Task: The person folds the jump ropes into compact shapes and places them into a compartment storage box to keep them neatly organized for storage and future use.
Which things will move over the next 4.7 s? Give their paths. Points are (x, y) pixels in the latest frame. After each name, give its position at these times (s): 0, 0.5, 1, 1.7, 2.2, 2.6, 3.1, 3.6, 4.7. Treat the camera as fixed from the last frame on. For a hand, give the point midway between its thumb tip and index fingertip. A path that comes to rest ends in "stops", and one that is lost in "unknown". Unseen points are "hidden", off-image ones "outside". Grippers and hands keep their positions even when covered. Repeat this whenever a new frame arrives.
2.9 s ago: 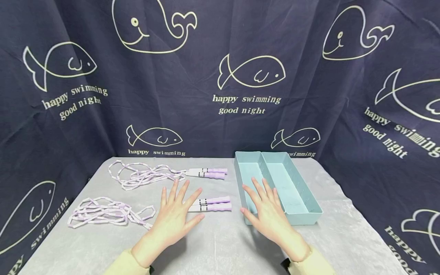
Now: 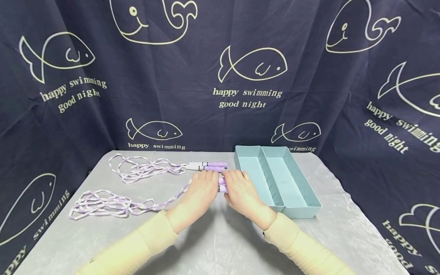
purple and white jump rope: (221, 184) (218, 187) (220, 187) (222, 182) (222, 180) (230, 172) (239, 163) (233, 170) (218, 192)
left hand: (217, 181) (214, 184) (216, 185) (221, 183) (213, 182) (198, 189) (191, 202) (206, 199) (227, 167)
right hand: (230, 182) (232, 182) (234, 179) (244, 175) (250, 174) (259, 166) (270, 157) (259, 160) (239, 178)

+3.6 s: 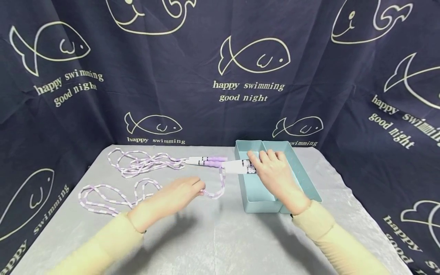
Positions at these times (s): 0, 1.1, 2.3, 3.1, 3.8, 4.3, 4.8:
purple and white jump rope: (234, 167) (218, 189) (228, 174) (236, 159) (230, 170) (223, 185) (219, 200)
left hand: (206, 195) (228, 164) (208, 182) (220, 205) (228, 183) (228, 157) (226, 148)
right hand: (260, 156) (239, 174) (255, 162) (262, 155) (254, 162) (245, 172) (240, 180)

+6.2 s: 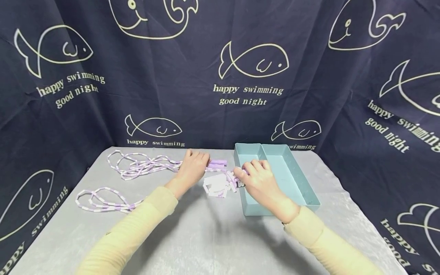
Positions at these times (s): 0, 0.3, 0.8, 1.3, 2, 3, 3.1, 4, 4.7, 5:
purple and white jump rope: (221, 184) (222, 172) (230, 157) (231, 157) (233, 172) (216, 201) (216, 201) (220, 185) (233, 166) (231, 162)
left hand: (209, 161) (214, 171) (213, 179) (218, 190) (227, 171) (216, 144) (213, 143) (213, 155) (207, 171) (212, 181)
right hand: (244, 171) (250, 163) (256, 156) (255, 154) (248, 165) (235, 185) (234, 185) (241, 173) (254, 162) (252, 160)

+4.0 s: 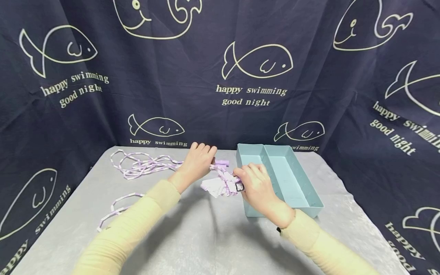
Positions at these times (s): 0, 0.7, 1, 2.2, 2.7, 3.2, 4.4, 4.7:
purple and white jump rope: (223, 186) (235, 167) (234, 162) (236, 159) (233, 180) (220, 193) (221, 196) (223, 196)
left hand: (215, 155) (210, 172) (215, 181) (228, 184) (231, 167) (227, 151) (221, 155) (217, 159)
right hand: (244, 174) (257, 163) (255, 161) (257, 156) (248, 169) (239, 178) stops

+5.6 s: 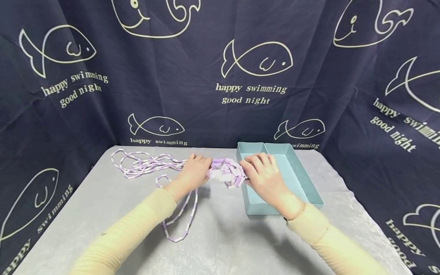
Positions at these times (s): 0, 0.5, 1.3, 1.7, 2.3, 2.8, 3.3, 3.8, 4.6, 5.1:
purple and white jump rope: (230, 173) (237, 156) (243, 147) (238, 150) (230, 163) (229, 183) (221, 194) (224, 200) (229, 191) (235, 169)
left hand: (212, 172) (215, 178) (218, 189) (231, 198) (235, 188) (228, 165) (223, 152) (211, 145) (194, 152) (202, 167)
right hand: (246, 168) (253, 158) (263, 151) (260, 151) (251, 159) (245, 172) (242, 181) (243, 182) (243, 174) (250, 158)

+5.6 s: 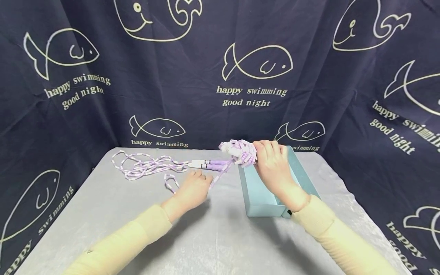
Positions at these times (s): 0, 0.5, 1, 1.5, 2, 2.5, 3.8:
purple and white jump rope: (240, 152) (244, 146) (240, 153) (232, 174) (222, 188) (219, 199) (243, 165)
left hand: (210, 186) (215, 194) (216, 186) (220, 166) (221, 153) (215, 148) (205, 175)
right hand: (260, 149) (265, 145) (262, 151) (250, 164) (241, 176) (237, 184) (258, 161)

